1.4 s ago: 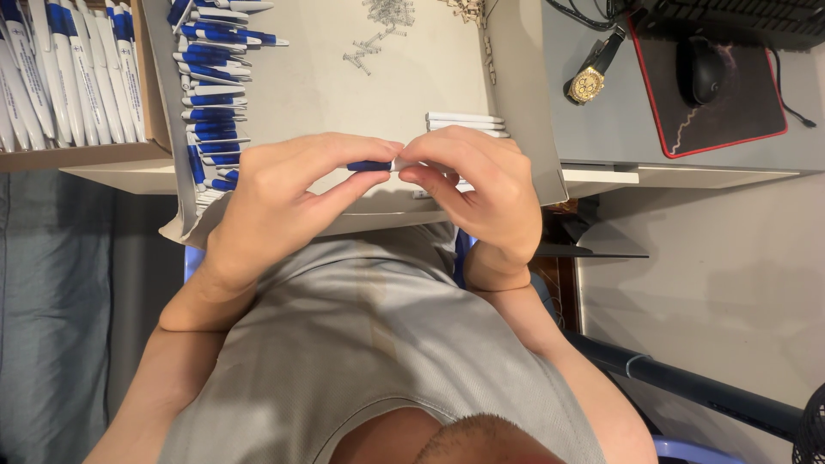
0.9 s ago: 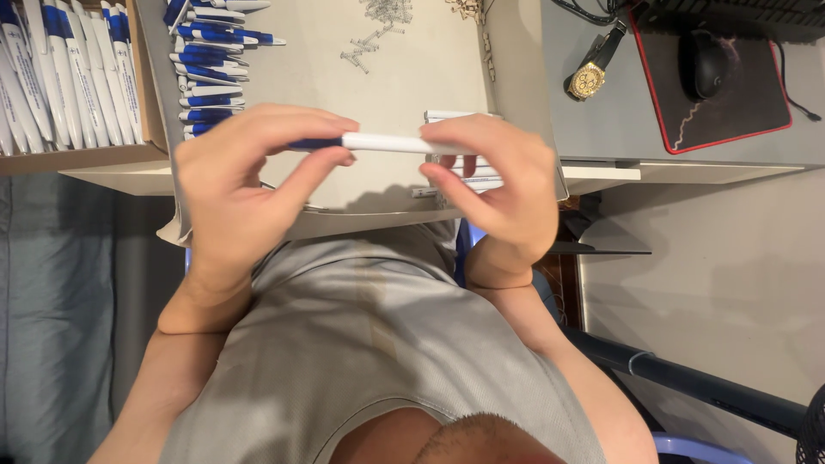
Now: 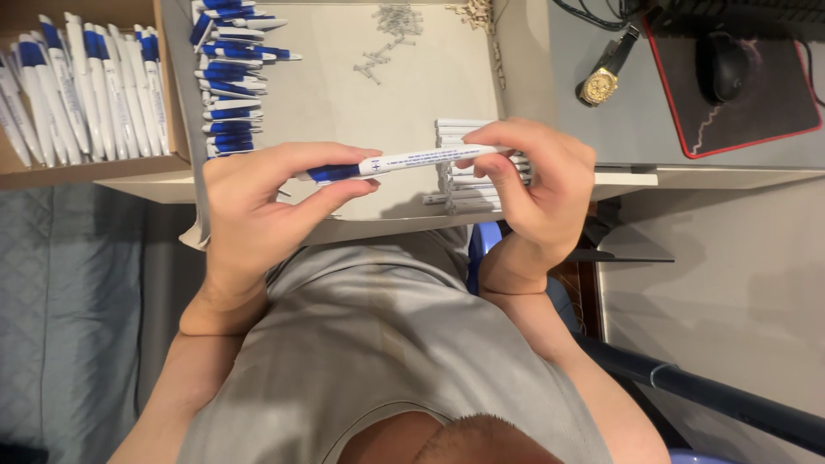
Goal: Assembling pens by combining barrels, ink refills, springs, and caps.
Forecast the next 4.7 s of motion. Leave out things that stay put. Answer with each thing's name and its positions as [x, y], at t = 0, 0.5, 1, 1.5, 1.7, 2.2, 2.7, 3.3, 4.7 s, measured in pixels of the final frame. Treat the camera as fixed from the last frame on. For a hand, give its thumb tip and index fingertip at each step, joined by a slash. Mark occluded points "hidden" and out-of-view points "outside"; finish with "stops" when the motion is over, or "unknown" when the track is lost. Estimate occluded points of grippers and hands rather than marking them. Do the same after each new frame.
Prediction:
white pen with blue cap: [410, 160] [409, 166] [410, 167] [409, 166] [404, 154] [399, 162] [401, 170] [400, 177] [407, 166]
left hand: [374, 178]/[359, 153] [373, 179]/[371, 157] [375, 185]/[370, 156] [371, 181]/[371, 164] [355, 172]/[365, 166] [357, 175]/[361, 168] [366, 182]/[359, 163] [365, 187]/[358, 166] [341, 164]/[346, 151]
right hand: [479, 140]/[471, 142] [486, 151]/[471, 173] [492, 152]/[486, 192] [495, 169]/[470, 159] [462, 173]/[480, 120] [463, 150]/[464, 147] [475, 159]/[461, 166] [487, 175]/[465, 191] [474, 151]/[473, 149]

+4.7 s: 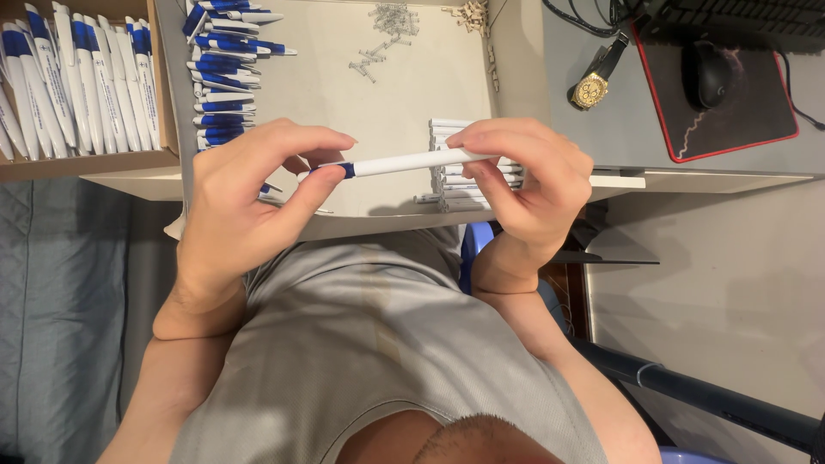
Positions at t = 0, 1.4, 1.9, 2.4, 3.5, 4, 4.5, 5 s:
white pen with blue cap: [405, 162] [414, 174] [416, 174] [406, 162] stops
left hand: [338, 159]/[344, 146] [359, 177]/[352, 159] [363, 182]/[357, 156] [357, 182]/[352, 150] [351, 171]/[349, 154] stops
right hand: [470, 149]/[470, 146] [489, 166]/[479, 185] [487, 172]/[471, 180] [467, 151]/[463, 145] [458, 149]/[460, 144] [461, 153]/[456, 149] [463, 159]/[457, 165] [468, 154]/[450, 153]

